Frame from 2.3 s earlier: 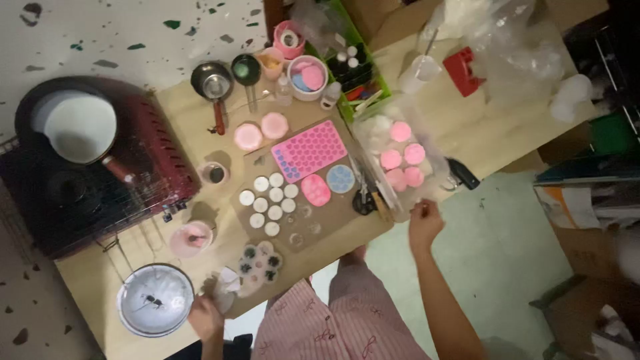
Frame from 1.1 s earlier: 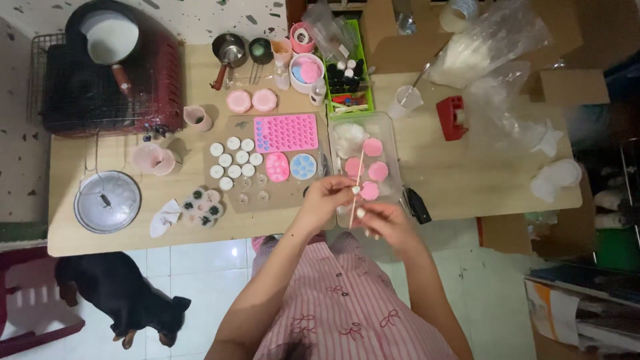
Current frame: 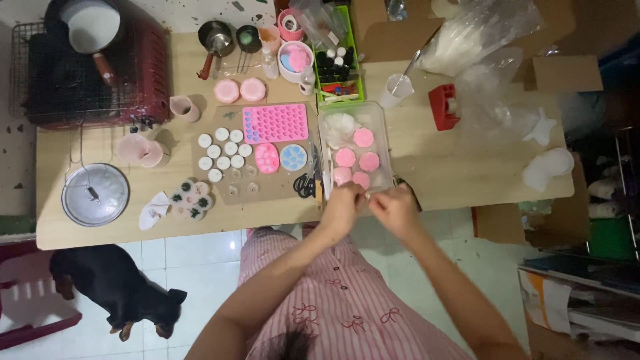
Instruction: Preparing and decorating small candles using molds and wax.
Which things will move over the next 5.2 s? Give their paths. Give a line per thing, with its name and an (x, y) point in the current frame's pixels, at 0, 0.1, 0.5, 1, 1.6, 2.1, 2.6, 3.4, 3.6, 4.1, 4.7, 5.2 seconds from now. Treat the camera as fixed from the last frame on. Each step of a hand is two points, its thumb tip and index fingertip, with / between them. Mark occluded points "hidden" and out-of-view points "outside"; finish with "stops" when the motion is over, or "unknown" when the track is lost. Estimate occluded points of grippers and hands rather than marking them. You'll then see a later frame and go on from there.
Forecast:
thin wooden stick: (365, 197) (362, 199) (351, 206) hidden hidden (219, 194) (218, 194) (220, 196) (221, 196) (222, 197) (215, 195) (223, 197)
left hand: (361, 198)/(361, 196) (353, 210)/(354, 207) (353, 198)/(356, 199) (304, 206)/(313, 204) (163, 220)/(166, 210) (196, 189)/(203, 183) (217, 187)/(213, 184) (215, 190)/(217, 187) (218, 191)/(218, 188) stops
right hand: (373, 200)/(374, 198) (370, 210)/(373, 210) (367, 212)/(361, 214) (375, 178)/(384, 181) (259, 194)/(263, 192) (224, 195)/(223, 191) (222, 196)/(221, 192) (220, 199)/(218, 194) (218, 198)/(217, 195) (227, 202)/(226, 195) (220, 199)/(218, 194) (216, 199)/(215, 195)

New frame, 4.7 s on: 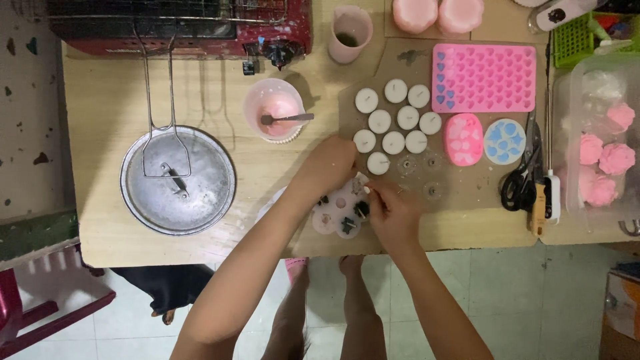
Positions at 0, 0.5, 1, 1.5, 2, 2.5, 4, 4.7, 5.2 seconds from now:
thin wooden stick: (363, 184) (374, 188) (385, 192) (376, 190) (359, 176) (354, 178) hidden hidden hidden
left hand: (350, 169)/(346, 165) (352, 166)/(351, 162) (352, 172)/(351, 171) (354, 169)/(351, 165) (341, 171)/(345, 161) (341, 174)/(342, 156) (343, 167)/(344, 149) (343, 166)/(348, 157) (346, 157)/(353, 149)
right hand: (373, 192)/(370, 184) (366, 191)/(366, 185) (394, 190)/(392, 192) (387, 186)/(382, 186) (363, 182)/(364, 176) (365, 180)/(360, 173) (355, 181)/(352, 176) (349, 182)/(351, 175) (367, 182)/(363, 169)

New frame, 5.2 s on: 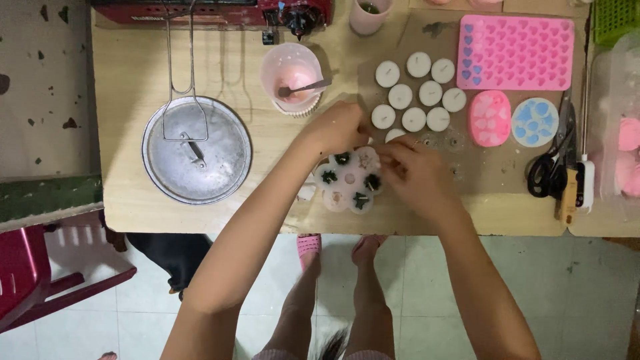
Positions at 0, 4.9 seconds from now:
translucent pink pouring cup: (369, 14) (401, 193)
right hand: (382, 166)/(378, 153) (422, 213)/(429, 171)

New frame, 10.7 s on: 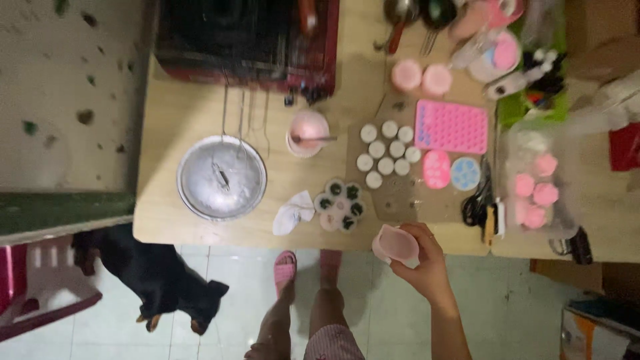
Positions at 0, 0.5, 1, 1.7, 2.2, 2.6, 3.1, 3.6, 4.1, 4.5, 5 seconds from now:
translucent pink pouring cup: (396, 246) (458, 102) (372, 61) (353, 63) stops
right hand: (392, 260)/(399, 228) (462, 106)/(485, 86) (377, 65)/(388, 45) (425, 126)/(424, 110) (434, 233)/(427, 230) (440, 209)/(436, 193) (374, 207)/(348, 198) (463, 200)/(455, 210) (476, 254)/(468, 254) (473, 263)/(471, 261) (485, 270)/(483, 262)

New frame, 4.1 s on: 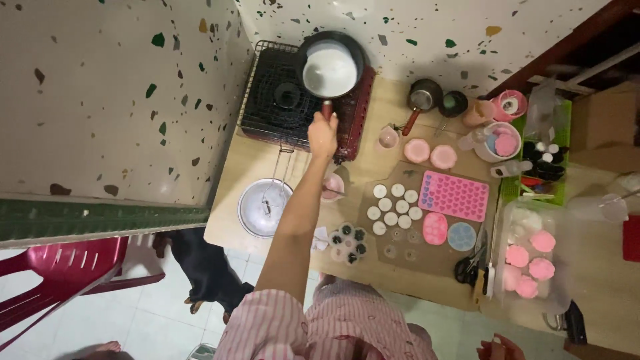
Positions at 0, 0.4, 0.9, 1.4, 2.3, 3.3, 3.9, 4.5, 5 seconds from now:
white-lined saucepan with wooden handle: (329, 70) (298, 81) (302, 89) (329, 86) stops
clear tealight cup: (410, 255) (410, 255) (410, 255) (410, 255) (419, 256) (402, 241) (414, 245) (414, 251) (417, 250)
left hand: (333, 113)/(323, 120) (300, 125)/(292, 132) (293, 131)/(283, 137) (218, 163)/(218, 156) (253, 196)/(248, 196) (235, 213)/(232, 214) (250, 208)/(248, 208) (280, 193)/(279, 192) (289, 197)/(289, 193)
right hand: (499, 334)/(492, 333) (494, 342)/(493, 342) (485, 343)/(486, 335) (478, 329)/(477, 323) (414, 257)/(434, 243) (399, 241)/(415, 229) (414, 244)/(420, 235) (414, 257)/(427, 238) (415, 258)/(421, 240)

